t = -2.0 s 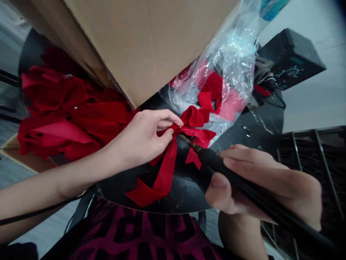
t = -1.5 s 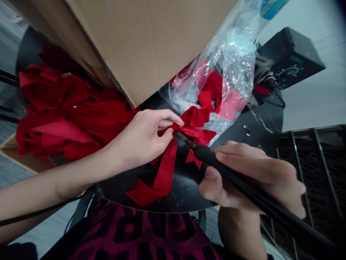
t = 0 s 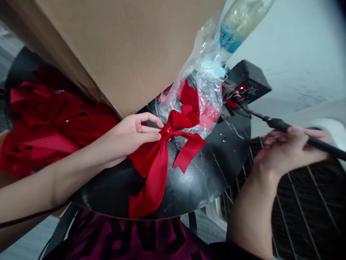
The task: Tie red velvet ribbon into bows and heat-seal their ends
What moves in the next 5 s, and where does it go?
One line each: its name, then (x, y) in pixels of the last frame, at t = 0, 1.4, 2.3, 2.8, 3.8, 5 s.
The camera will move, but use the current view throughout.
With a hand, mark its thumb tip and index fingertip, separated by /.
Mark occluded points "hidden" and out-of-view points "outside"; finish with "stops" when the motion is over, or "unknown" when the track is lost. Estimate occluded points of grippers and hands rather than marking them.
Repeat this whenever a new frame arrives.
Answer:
black soldering iron: (289, 129) (238, 98) stops
red velvet bow: (166, 136) (162, 169) (148, 194) (148, 192) (139, 182) hidden
left hand: (167, 136)/(164, 129) (163, 162)/(161, 151) (151, 174)/(156, 164) (147, 204)/(144, 169) (126, 181)/(132, 163) unknown
right hand: (291, 122)/(293, 135) (210, 180)/(206, 170) (160, 187)/(157, 183) (165, 193)/(160, 197) (148, 181)/(151, 159) (115, 167)/(113, 153)

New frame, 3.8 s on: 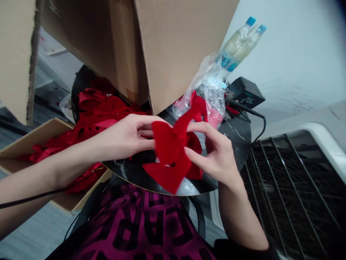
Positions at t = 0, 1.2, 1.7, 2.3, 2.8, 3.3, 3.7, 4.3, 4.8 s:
red velvet bow: hidden hidden hidden (90, 107) (198, 73) (195, 121) (195, 136) (187, 137) (186, 139)
right hand: (180, 149)/(183, 133) (161, 138)/(157, 131) (94, 103)/(113, 100) (108, 102)/(104, 88) (200, 97)/(212, 78) unknown

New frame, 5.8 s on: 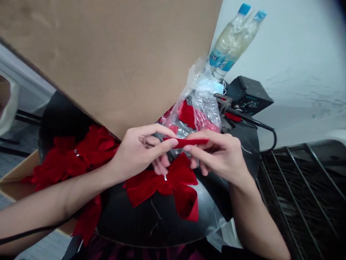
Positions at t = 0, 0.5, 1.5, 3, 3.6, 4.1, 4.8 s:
red velvet bow: (165, 179) (165, 179) (166, 182) (181, 164) (184, 165) (184, 163) (183, 162)
short red velvet ribbon strip: (188, 143) (180, 140) (198, 147) (182, 154) (188, 158) (187, 157) (185, 155)
left hand: (180, 147)/(179, 140) (179, 151)/(181, 132) (178, 179)/(176, 159) (183, 168)/(180, 150) (188, 161)/(172, 153) (182, 154)/(172, 152) (181, 155)/(177, 147)
right hand: (186, 152)/(182, 142) (185, 145)/(186, 140) (203, 155)/(202, 156) (186, 162)/(181, 162) (191, 164)/(192, 162) (188, 163)/(190, 163) (188, 163)/(191, 167)

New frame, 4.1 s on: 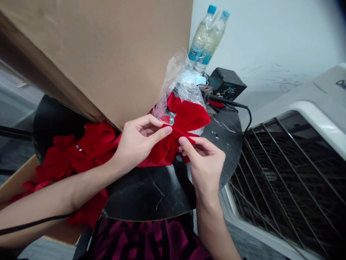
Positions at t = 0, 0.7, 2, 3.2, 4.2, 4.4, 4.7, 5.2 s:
red velvet bow: (176, 135) (175, 134) (176, 137) (174, 136) (171, 134) (170, 133) (172, 137) (174, 146)
short red velvet ribbon strip: (178, 133) (176, 131) (179, 140) (181, 136) (179, 139) (179, 140) (178, 142) hidden
left hand: (174, 129)/(165, 130) (173, 130)/(169, 125) (177, 141)/(173, 134) (179, 142)/(169, 138) (173, 130)/(169, 137) (171, 130)/(171, 137) (173, 135)/(174, 140) (176, 142)/(173, 128)
right hand: (180, 137)/(182, 139) (180, 137)/(183, 142) (180, 146)/(187, 144) (196, 166)/(204, 148) (232, 114)/(225, 127) unknown

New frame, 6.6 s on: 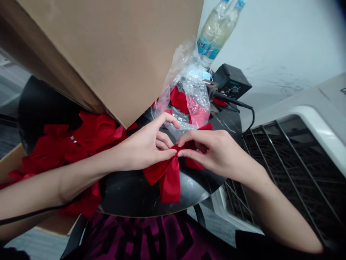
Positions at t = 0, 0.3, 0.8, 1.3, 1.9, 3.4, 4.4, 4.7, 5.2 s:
black soldering iron: (224, 97) (224, 97) (224, 97) (224, 97) (224, 97) (227, 136) (208, 132) stops
red velvet bow: (176, 153) (177, 156) (179, 142) (179, 141) (179, 133) (172, 136) (169, 137) stops
left hand: (183, 153)/(179, 131) (186, 160)/(184, 131) (184, 143)/(180, 124) (182, 136)/(177, 121) (177, 130)/(169, 116) (171, 135)/(174, 132) (169, 137)/(174, 133) stops
right hand: (180, 154)/(180, 149) (179, 154)/(179, 153) (188, 148)/(191, 139) (195, 148)/(188, 144) (174, 148)/(173, 157) (215, 139)/(217, 141) (191, 139)/(198, 135) stops

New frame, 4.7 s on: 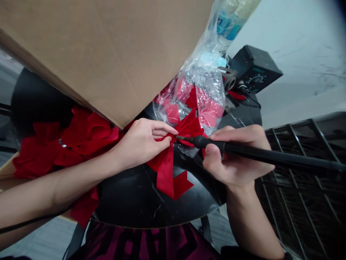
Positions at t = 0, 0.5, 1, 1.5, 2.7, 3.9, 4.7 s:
black soldering iron: (230, 149) (230, 149) (229, 150) (242, 158) (220, 160) (329, 163) (265, 90)
red velvet bow: (173, 139) (174, 140) (173, 140) (173, 139) (172, 140) (175, 138) (184, 190)
left hand: (173, 140)/(180, 134) (173, 140)/(179, 134) (172, 140)/(179, 133) (171, 139)/(179, 134) (170, 140)/(179, 135) (173, 140)/(180, 134) (191, 209)/(180, 159)
right hand: (199, 145)/(210, 139) (197, 144)/(207, 138) (197, 147)/(209, 140) (213, 149)/(222, 148) (195, 152)/(202, 148) (328, 157)/(328, 153) (268, 83)/(265, 88)

